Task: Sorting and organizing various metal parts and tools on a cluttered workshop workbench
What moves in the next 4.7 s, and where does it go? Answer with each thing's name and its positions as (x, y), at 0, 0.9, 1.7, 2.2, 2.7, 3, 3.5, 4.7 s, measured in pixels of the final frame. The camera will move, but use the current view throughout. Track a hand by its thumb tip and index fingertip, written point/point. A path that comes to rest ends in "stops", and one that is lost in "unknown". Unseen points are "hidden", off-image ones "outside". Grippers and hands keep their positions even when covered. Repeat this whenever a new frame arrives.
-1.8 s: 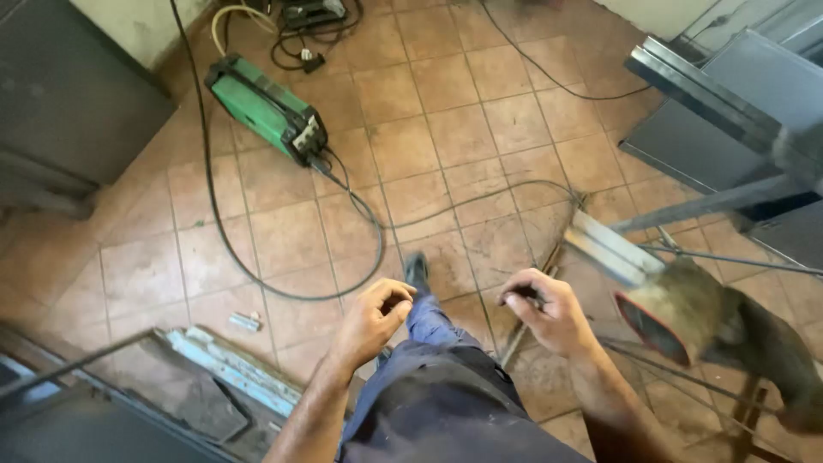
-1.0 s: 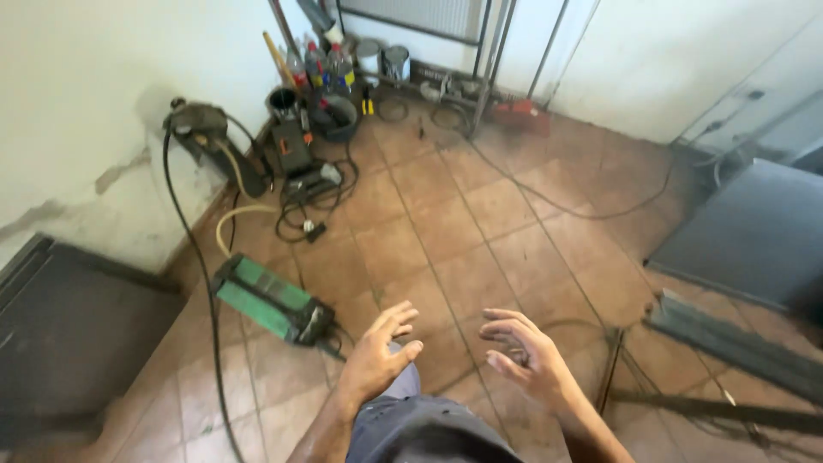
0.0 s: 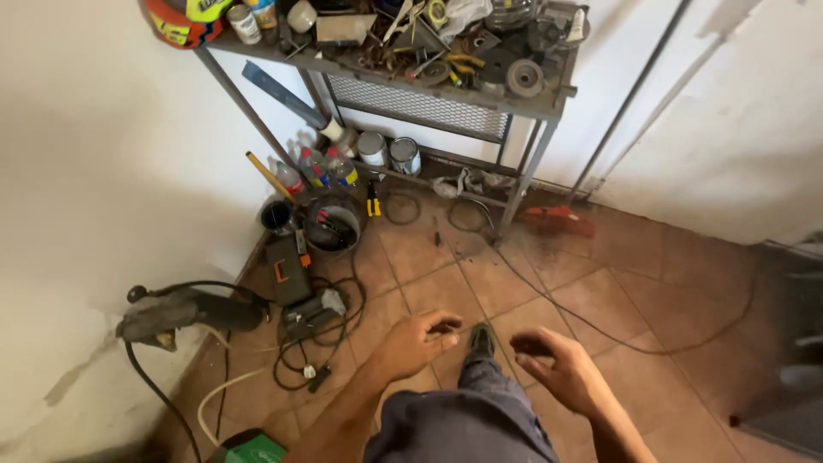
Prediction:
round white plastic container: (302, 17) (302, 17) (302, 17) (302, 17) (302, 17) (302, 17) (302, 17) (315, 29)
left hand: (454, 336)/(463, 323) (366, 47)/(374, 61) outside outside outside outside outside (299, 20)/outside
right hand: (517, 357)/(512, 342) (416, 81)/(422, 94) (384, 34)/(384, 37) outside outside outside outside (351, 48)/(348, 27)

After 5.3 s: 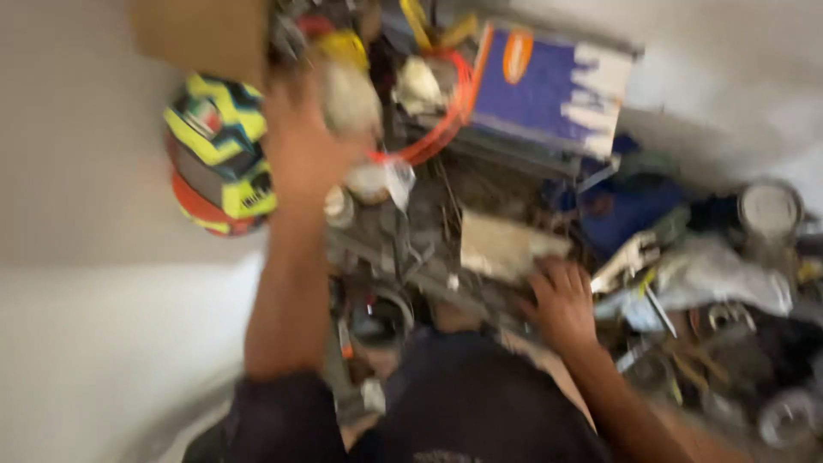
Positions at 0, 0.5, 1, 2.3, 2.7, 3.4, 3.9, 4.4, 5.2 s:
round white plastic container: (347, 99) (325, 71) stops
flat rectangular case with beige lid: (509, 247) (508, 272) (330, 63) hidden hidden hidden (360, 25) (360, 25) hidden
green earmuffs: (649, 180) (649, 180) (649, 180) (649, 180) (676, 188) hidden hidden hidden hidden
plain blue folder: (624, 212) (624, 212) (624, 212) (624, 212) (624, 212) (624, 212) (627, 187) (660, 191) (487, 87)
left hand: (372, 132)/(314, 53) (450, 258)/(453, 223) (336, 110)/(378, 77) (597, 246)/(599, 232) (635, 233)/(624, 242) (525, 151)/(498, 80) (621, 221)/(617, 167) (662, 193)/(658, 160) (612, 275)/(590, 255)
right hand: (522, 300)/(531, 280) (545, 317)/(557, 306) (584, 301)/(588, 269) (638, 352)/(646, 321) (644, 351)/(653, 322) (586, 338)/(591, 308) (590, 364)/(599, 333) (641, 325)/(659, 299) (649, 326)/(667, 308)

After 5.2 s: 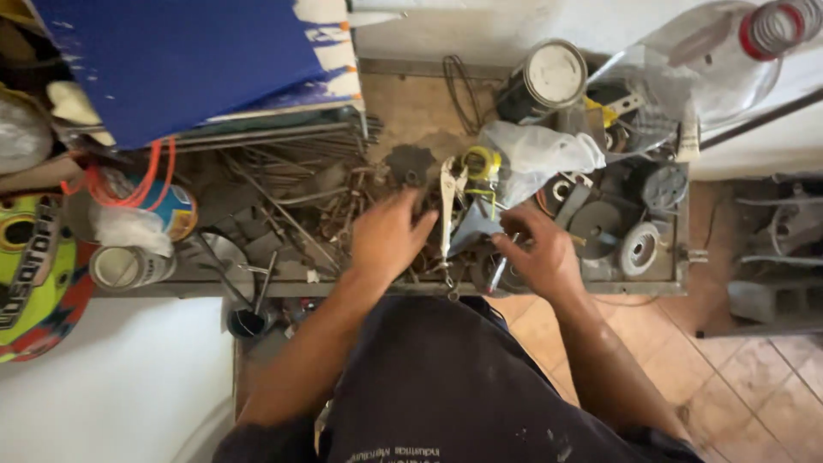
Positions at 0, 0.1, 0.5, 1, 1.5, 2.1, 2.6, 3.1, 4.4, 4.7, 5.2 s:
silver locking pliers: (449, 203) (449, 203) (447, 171) (391, 202) (401, 265) (452, 338) (457, 337) (440, 354) (429, 301) (447, 289) (444, 323)
triangular metal square: (477, 225) (477, 225) (477, 225) (494, 218) (494, 217) (562, 262) (503, 285) (416, 320) (389, 261) (424, 233) (423, 292)
black and yellow tape measure: hidden hidden (450, 226) (450, 226) (450, 226) (450, 226) (450, 226) (450, 232) (437, 286) (464, 264) (486, 308)
yellow and gray tape measure: (481, 165) (481, 165) (481, 165) (481, 165) (481, 165) (481, 165) (481, 165) (481, 165) (484, 158) (484, 212) (474, 267)
left hand: (436, 214)/(418, 198) (450, 202)/(431, 159) (460, 163)/(440, 121) (361, 171)/(389, 161) (384, 256)/(394, 217) (457, 376)/(501, 336) (516, 323)/(504, 285) (444, 345)/(425, 331) (408, 292)/(432, 265) (442, 272)/(454, 253) (473, 316)/(460, 283)
right hand: (492, 243)/(502, 217) (485, 249)/(498, 212) (493, 224)/(509, 194) (517, 200)/(525, 192) (507, 205)/(523, 194) (597, 246)/(589, 228) (532, 272)/(513, 242) (462, 253)/(461, 220) (486, 181)/(470, 137) (479, 230)/(470, 187) (544, 249)/(528, 212)

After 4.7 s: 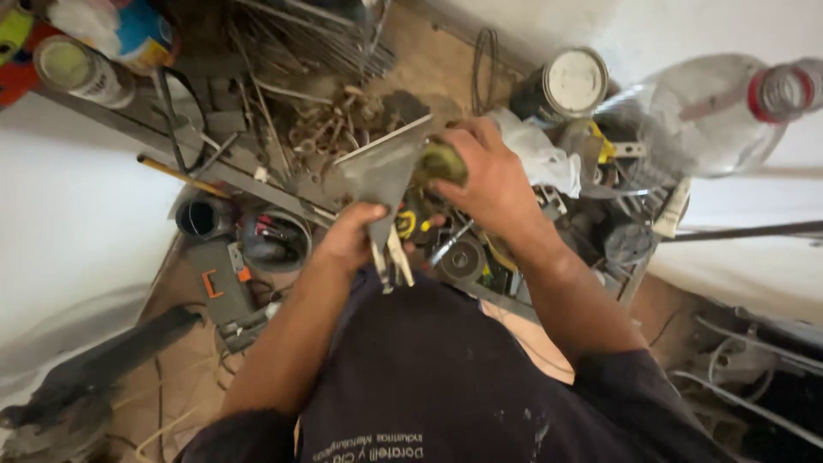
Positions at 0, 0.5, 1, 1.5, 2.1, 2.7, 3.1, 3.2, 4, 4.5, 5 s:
silver locking pliers: (392, 261) (371, 287) (384, 307) (389, 324) (275, 239) (275, 239) hidden hidden hidden hidden hidden
triangular metal square: (383, 174) (350, 216) (356, 250) (318, 309) hidden hidden hidden hidden hidden hidden hidden
black and yellow tape measure: (409, 224) (404, 262) (408, 285) (352, 328) hidden hidden hidden hidden hidden hidden hidden
yellow and gray tape measure: (441, 163) (406, 209) (403, 242) (330, 244) (296, 244) stops
thin metal tool with red tip: (450, 242) (450, 242) (453, 244) (454, 244) (420, 309) (475, 349) (547, 333) (557, 311) (466, 336) (407, 352) hidden
yellow-handled pliers: (502, 253) (502, 253) (502, 253) (502, 253) (502, 253) (502, 253) (502, 253) (516, 246) (522, 308) (371, 357) hidden
left hand: (382, 216)/(404, 208) (385, 256)/(389, 226) (389, 288)/(385, 278) (339, 327)/(344, 326) (250, 313)/(259, 309) (440, 353)/(451, 349) (511, 273)/(517, 256) (494, 246)/(521, 224) (517, 316)/(484, 270) (371, 342)/(370, 338) (371, 336)/(372, 324)
right hand: (431, 184)/(440, 135) (492, 250)/(492, 206) (482, 244)/(479, 213) (477, 250)/(477, 239) (443, 315)/(444, 300) (482, 367)/(482, 337) (565, 319)/(546, 323) (560, 316)/(545, 313) (519, 296)/(503, 277) (407, 381)/(402, 336) (340, 446)/(329, 388)

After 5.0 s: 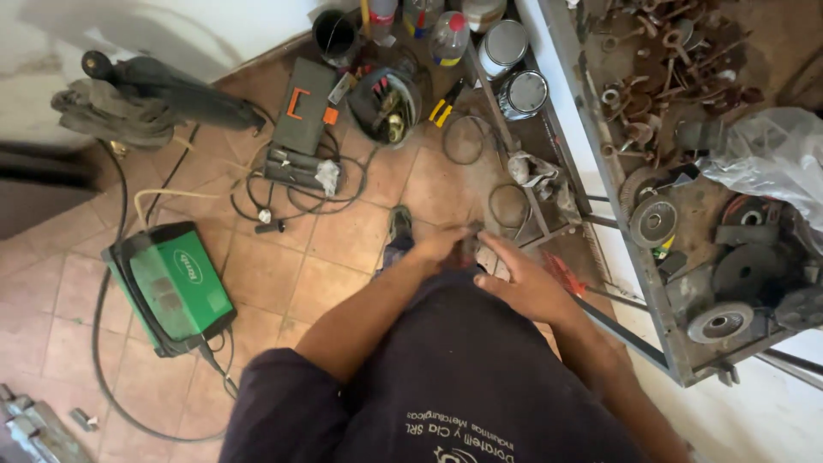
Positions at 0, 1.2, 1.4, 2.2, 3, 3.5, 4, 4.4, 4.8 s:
small dark abrasive disc: (653, 221) (649, 227) (669, 225) (684, 221) stops
small dark metal pieces: (696, 136) (696, 136) (696, 136) (742, 123) (802, 348) (822, 350) (813, 353) outside outside
left hand: (479, 234)/(475, 226) (688, 209)/(683, 171) (692, 180)/(701, 167) (751, 163)/(756, 109) outside (724, 211)/(778, 189) (724, 295)/(763, 282) (729, 294)/(736, 277) outside
right hand: (474, 287)/(480, 236) (626, 253)/(706, 216) (658, 244)/(726, 204) (769, 238)/(786, 213) (766, 335)/(811, 352) (733, 298)/outside (786, 344)/(794, 343) outside/(788, 316) outside

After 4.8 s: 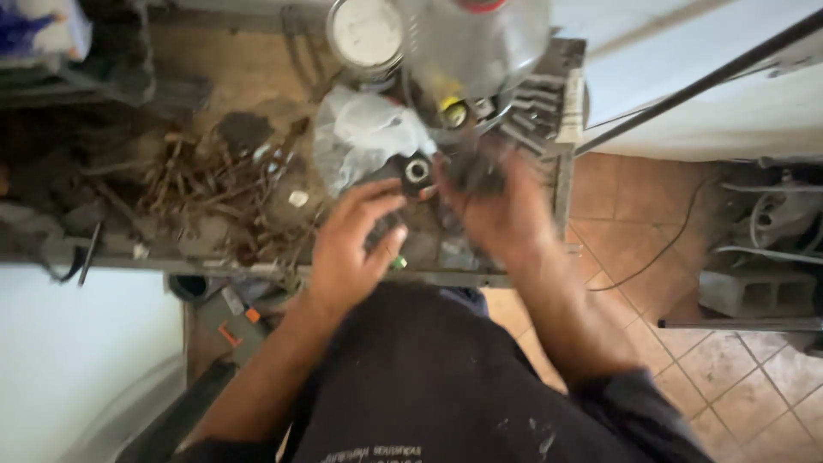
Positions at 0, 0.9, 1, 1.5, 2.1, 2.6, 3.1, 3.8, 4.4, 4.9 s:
small dark abrasive disc: (381, 225) (381, 220) (368, 229) (345, 250) (345, 250) hidden hidden hidden hidden hidden
translucent white plastic bag: (364, 135) (364, 135) (364, 135) (387, 132) (326, 192) (378, 222) (382, 237) (390, 228) (382, 219) (376, 228)
white squeeze tube: (572, 107) (572, 107) (572, 107) (572, 107) (572, 107) (584, 86) (512, 181) stops
bunch of short steel cylinders: (534, 109) (534, 109) (534, 109) (534, 109) (534, 109) (534, 109) (534, 109) (522, 114) (518, 113) (577, 143)
left hand: (404, 228)/(404, 197) (304, 248)/(283, 216) (292, 233)/(285, 216) (352, 114)/(348, 117) (298, 144)/(293, 171) (355, 234)/(360, 213) (338, 230)/(325, 203) (342, 209)/(346, 234) (353, 216)/(329, 188) (338, 212)/(337, 204)
right hand: (500, 133)/(484, 138) (373, 254)/(372, 218) (351, 263)/(359, 223) (378, 212)/(395, 170) (557, 145)/(567, 134) (581, 93)/(598, 90) (529, 151)/(550, 121) (492, 134)/(504, 99) (497, 125)/(512, 103) (584, 115)/(586, 102)

